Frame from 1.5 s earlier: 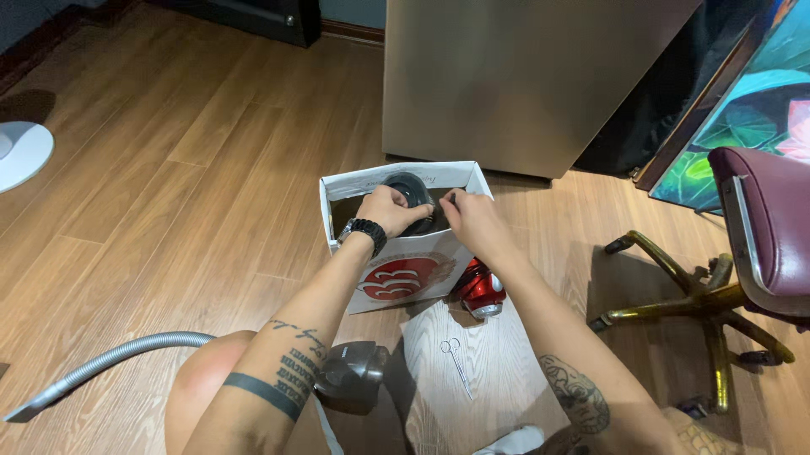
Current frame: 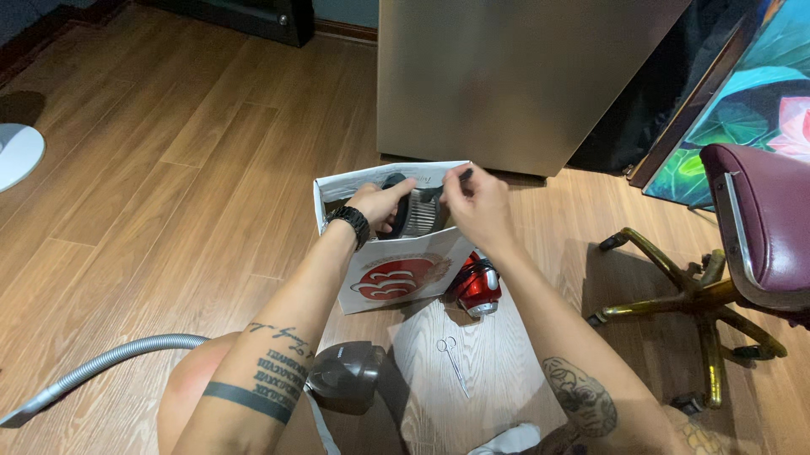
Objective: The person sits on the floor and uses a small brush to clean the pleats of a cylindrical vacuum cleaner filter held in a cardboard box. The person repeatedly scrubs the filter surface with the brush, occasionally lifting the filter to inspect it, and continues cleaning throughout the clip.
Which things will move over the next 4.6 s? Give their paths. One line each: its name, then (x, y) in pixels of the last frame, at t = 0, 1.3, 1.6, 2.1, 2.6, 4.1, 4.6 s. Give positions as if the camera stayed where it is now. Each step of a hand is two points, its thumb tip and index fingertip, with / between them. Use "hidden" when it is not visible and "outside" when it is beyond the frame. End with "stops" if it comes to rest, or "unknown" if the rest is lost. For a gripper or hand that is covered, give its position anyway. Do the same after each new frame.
small black cleaning brush: (453, 182) (438, 196) (447, 193) (443, 192) (448, 193) (441, 192) (431, 208)
left hand: (418, 186)/(401, 212) (418, 203)/(395, 212) (419, 207)/(398, 216) (421, 207)/(397, 221) (424, 203)/(399, 221) (425, 198)/(400, 218) (422, 195)/(401, 217)
right hand: (449, 176)/(444, 183) (434, 191)/(429, 197) (442, 194)/(443, 195) (437, 193)/(439, 198) (447, 196)/(442, 195) (440, 196)/(445, 199) (442, 217)/(431, 212)

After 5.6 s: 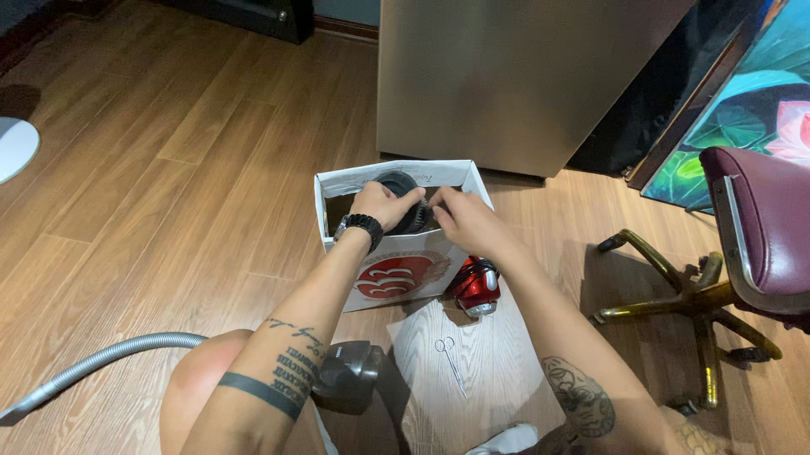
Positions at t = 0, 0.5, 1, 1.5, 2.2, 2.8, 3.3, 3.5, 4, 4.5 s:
small black cleaning brush: (433, 205) (431, 202) (456, 191) (428, 194) (429, 203) (435, 204) (434, 202) (441, 196) (438, 199) (433, 202)
left hand: (423, 193)/(402, 214) (422, 190)/(402, 215) (421, 203)/(395, 217) (410, 179)/(389, 206) (421, 192)/(398, 215) stops
right hand: (437, 210)/(435, 208) (436, 209)/(434, 210) (445, 195)/(448, 190) (427, 201)/(424, 199) (433, 212)/(431, 211) (437, 211)/(435, 210) (440, 208)/(437, 208) (440, 202)/(438, 200) (444, 203)/(439, 202) (439, 208)/(439, 212)

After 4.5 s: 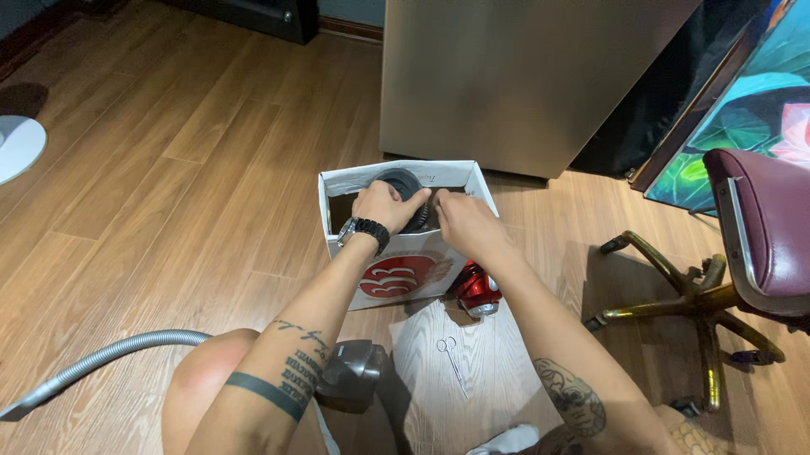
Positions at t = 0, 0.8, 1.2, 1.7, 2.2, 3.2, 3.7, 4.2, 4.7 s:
small black cleaning brush: (435, 202) (449, 194) (444, 199) (450, 192) (457, 191) (438, 193) (435, 201) (432, 204) (441, 193)
left hand: (428, 191)/(402, 215) (428, 195)/(403, 219) (426, 193)/(404, 216) (427, 196)/(404, 217) (422, 211)/(398, 221) (421, 186)/(397, 210) (426, 185)/(396, 199) (428, 194)/(401, 204) (429, 193)/(404, 206)
right hand: (442, 208)/(442, 212) (452, 196)/(444, 195) (445, 206)/(439, 205) (447, 192)/(438, 189) (456, 197)/(452, 194) (442, 197)/(437, 197) (440, 204)/(436, 204) (437, 208)/(430, 207) (439, 193)/(430, 191)

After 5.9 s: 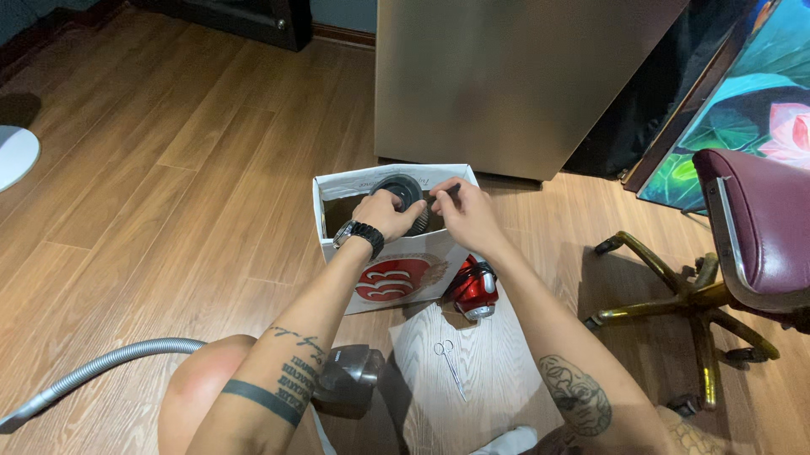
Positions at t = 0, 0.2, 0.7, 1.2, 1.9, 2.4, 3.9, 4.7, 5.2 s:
left hand: (421, 203)/(402, 225) (426, 205)/(407, 215) (423, 199)/(407, 202) (424, 215)/(401, 224) (408, 181)/(391, 212) (411, 182)/(395, 215) (414, 181)/(397, 212) (413, 184)/(395, 217) (424, 187)/(396, 217)
right hand: (440, 195)/(431, 193) (442, 207)/(436, 207) (448, 191)/(438, 190) (445, 203)/(442, 199) (452, 195)/(445, 190) (429, 192)/(425, 194) (439, 201)/(435, 201) (432, 207)/(429, 210) (437, 201)/(438, 205)

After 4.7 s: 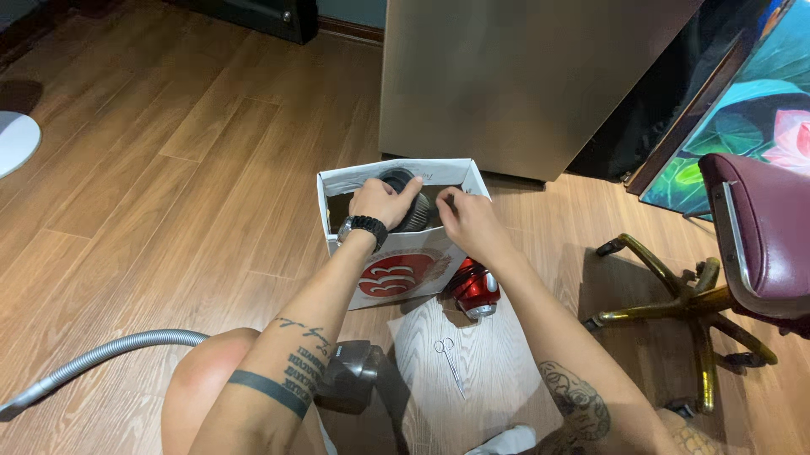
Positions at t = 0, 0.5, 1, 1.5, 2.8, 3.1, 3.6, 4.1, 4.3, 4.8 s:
small black cleaning brush: (447, 200) (449, 195) (455, 190) (462, 187) (461, 192) (461, 189) (461, 192) (461, 193) (454, 196) (452, 199)
left hand: (420, 181)/(401, 213) (431, 184)/(402, 213) (434, 188)/(402, 215) (429, 182)/(399, 211) (428, 190)/(412, 207) (432, 199)/(416, 221) stops
right hand: (438, 204)/(435, 207) (443, 198)/(444, 202) (446, 192)/(450, 196) (454, 188)/(457, 192) (449, 190)/(449, 195) (452, 189)/(455, 192) (447, 194)/(450, 202) (450, 191)/(450, 195) (446, 199)/(452, 200) (445, 201)/(450, 204)

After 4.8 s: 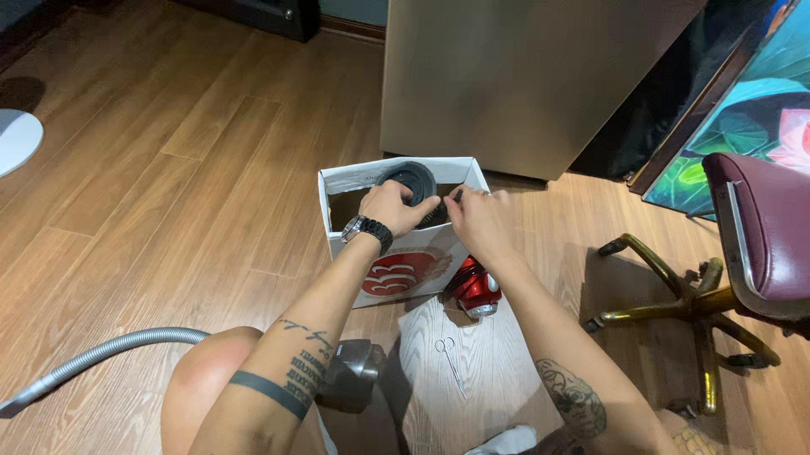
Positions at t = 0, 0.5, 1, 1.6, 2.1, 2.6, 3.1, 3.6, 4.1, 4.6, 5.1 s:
small black cleaning brush: (454, 197) (471, 182) (448, 197) (450, 193) (446, 199) (443, 198) (446, 196) (452, 195) (448, 199) (451, 198) (443, 194)
left hand: (436, 196)/(412, 219) (436, 188)/(408, 198) (423, 188)/(404, 210) (427, 197)/(405, 214) (431, 201)/(407, 216) (433, 200)/(404, 216) (434, 198)/(404, 216) (430, 194)/(398, 209) stops
right hand: (447, 200)/(453, 203) (462, 179)/(459, 183) (445, 201)/(447, 204) (445, 197)/(446, 195) (444, 200)/(444, 202) (436, 204)/(446, 206) (440, 201)/(445, 204) (449, 202)/(443, 198) (446, 204)/(445, 203) (450, 201)/(448, 199) (445, 200)/(441, 195)

